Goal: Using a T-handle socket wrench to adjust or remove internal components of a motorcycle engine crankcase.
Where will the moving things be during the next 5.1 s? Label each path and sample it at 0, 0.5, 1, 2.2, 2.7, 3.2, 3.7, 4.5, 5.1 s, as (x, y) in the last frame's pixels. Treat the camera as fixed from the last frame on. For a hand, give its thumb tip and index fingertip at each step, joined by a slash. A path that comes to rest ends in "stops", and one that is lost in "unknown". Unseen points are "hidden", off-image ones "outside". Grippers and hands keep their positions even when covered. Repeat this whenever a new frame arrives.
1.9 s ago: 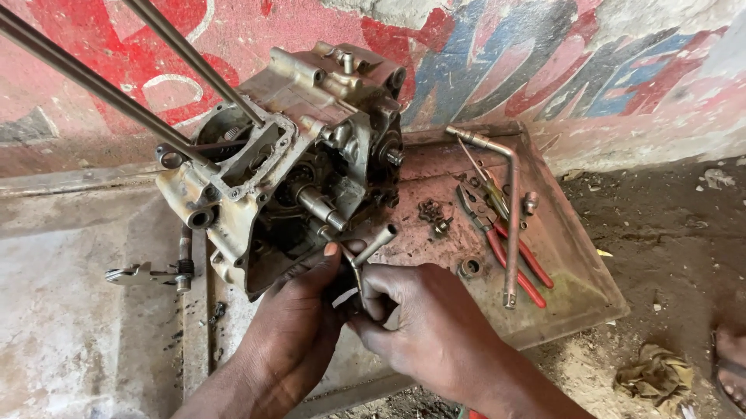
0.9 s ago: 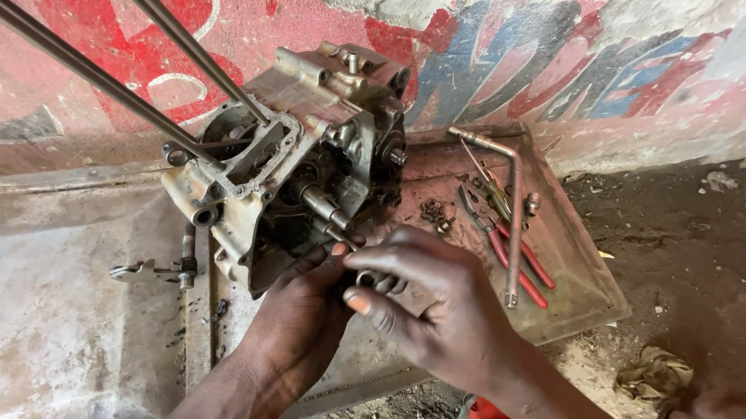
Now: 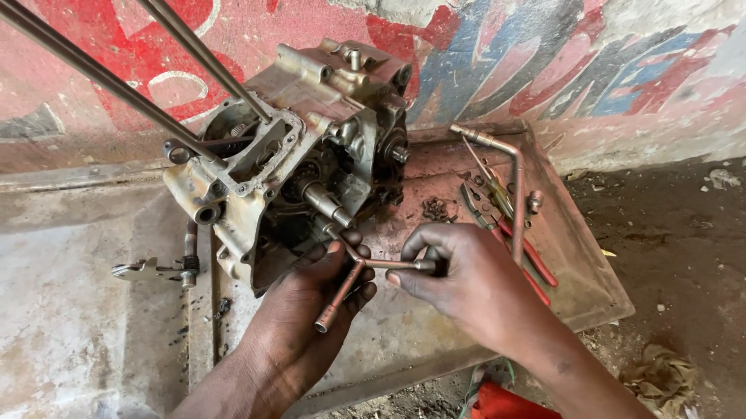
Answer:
Y-shaped three-way socket wrench: (361, 262) (363, 269) (362, 263) (362, 275) (365, 266) (394, 250) (385, 252) (374, 260) (371, 259)
left hand: (338, 248)/(348, 246) (350, 246)/(363, 244) (343, 246)/(363, 231) (345, 247)/(361, 239) (352, 252)/(362, 232) (377, 271)/(382, 246) (354, 241)/(393, 242) (352, 242)/(371, 243) (349, 243)/(369, 242)
right hand: (399, 290)/(396, 272) (372, 275)/(350, 265) (363, 320)/(389, 318) (365, 282)/(366, 301) (368, 280)/(359, 278) (412, 237)/(404, 259) (424, 226)/(392, 247) (400, 230)/(373, 251) (372, 245)/(378, 260)

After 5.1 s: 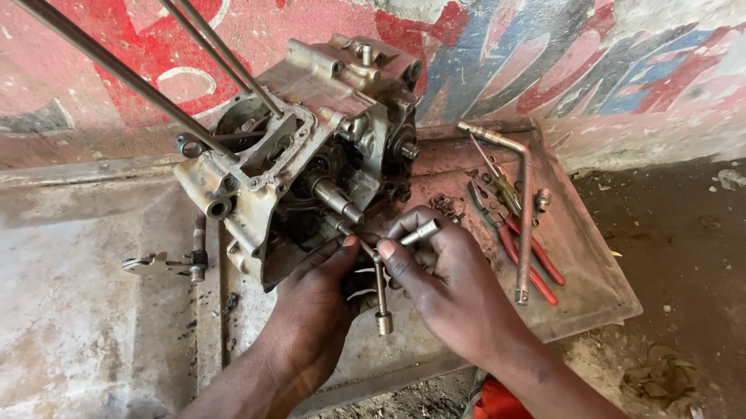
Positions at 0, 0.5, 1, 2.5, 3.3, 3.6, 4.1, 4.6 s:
Y-shaped three-way socket wrench: (378, 256) (377, 259) (434, 226) (356, 237) (353, 224) (352, 255) (385, 239) (406, 228)
left hand: (356, 240)/(375, 239) (367, 252)/(389, 244) (348, 252)/(368, 240) (216, 135)/(201, 99) stops
right hand: (379, 242)/(385, 257) (394, 239)/(373, 240) (417, 219)/(423, 257) (334, 195)/(345, 205) (328, 208)/(333, 213) (316, 251)/(316, 217) (379, 254)/(358, 241) (398, 252)/(373, 224)

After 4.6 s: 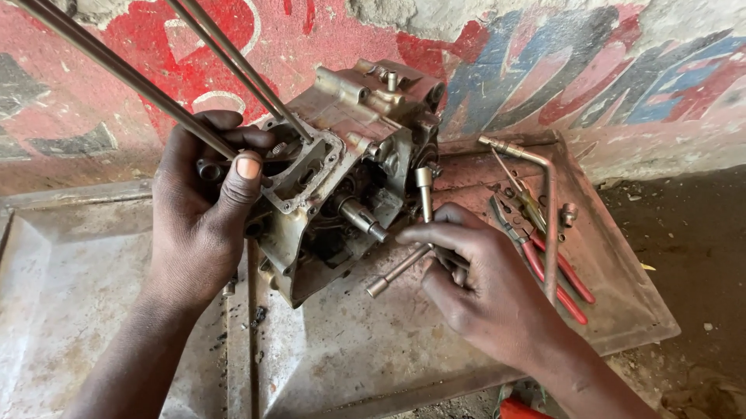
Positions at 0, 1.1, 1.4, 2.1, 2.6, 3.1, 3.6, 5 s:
Y-shaped three-way socket wrench: (429, 244) (414, 250) (391, 273) (375, 295) (370, 305) (367, 297) (372, 289) (379, 288)
right hand: (421, 269)/(396, 240) (412, 236)/(400, 244) (384, 258)/(370, 280) (375, 295)/(372, 280) (365, 285)/(362, 307) (365, 270)/(355, 293) (388, 253)/(359, 262) (398, 303)/(364, 269)

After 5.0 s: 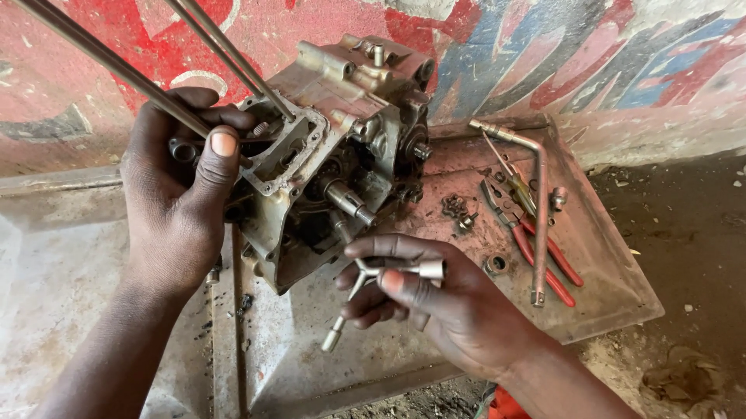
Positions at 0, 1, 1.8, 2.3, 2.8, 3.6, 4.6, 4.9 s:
Y-shaped three-way socket wrench: (366, 272) (398, 256) (395, 260) (398, 255) (398, 268) (397, 254) stops
left hand: (227, 132)/(211, 103) (225, 132)/(210, 103) (213, 157)/(148, 131) (384, 261)/(397, 282) (386, 253)/(393, 246) (378, 247)/(396, 246) (373, 237)/(384, 247) (382, 241)/(399, 240)
right hand: (385, 287)/(350, 253) (411, 232)/(382, 237) (400, 284)/(393, 239) (417, 279)/(385, 251) (420, 298)/(369, 243) (378, 270)/(377, 310) (408, 255)/(403, 268) (408, 256)/(420, 248)

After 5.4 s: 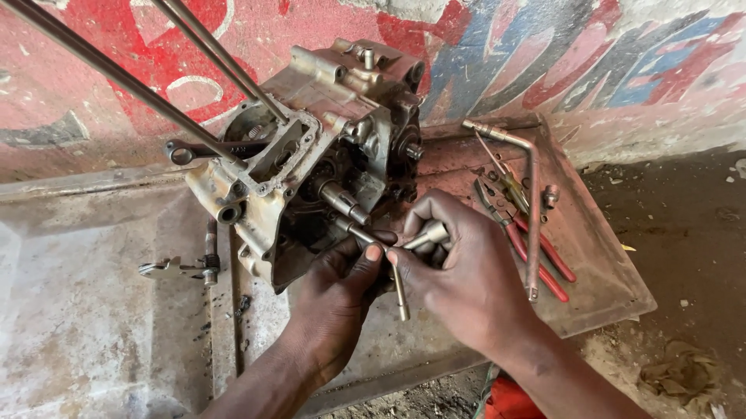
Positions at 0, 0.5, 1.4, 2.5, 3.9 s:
left hand: (381, 249)/(395, 245) (378, 250)/(389, 240) (363, 240)/(388, 245) (356, 237)/(395, 247) (364, 245)/(385, 234)
right hand: (395, 260)/(404, 243) (407, 254)/(388, 276) (379, 274)/(384, 273) (380, 264)/(375, 297) (384, 273)/(397, 274)

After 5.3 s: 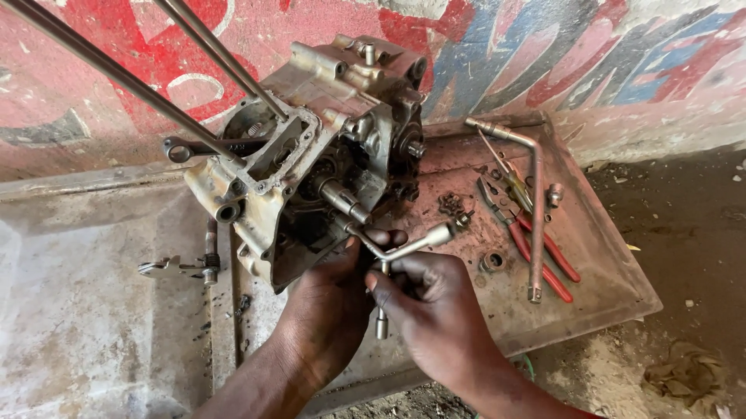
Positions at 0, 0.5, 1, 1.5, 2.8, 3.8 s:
Y-shaped three-way socket wrench: (385, 257) (390, 260) (390, 261) (396, 256) (401, 249) (397, 257)
left hand: (358, 238)/(388, 231) (361, 244)/(384, 235) (361, 239)/(387, 231) (364, 241)/(389, 223) (390, 249)/(401, 282) (380, 239)/(399, 246)
right hand: (376, 284)/(377, 294) (411, 259)/(403, 293) (383, 279)/(382, 281) (430, 286)/(428, 234) (390, 253)/(411, 263) (407, 311)/(426, 294)

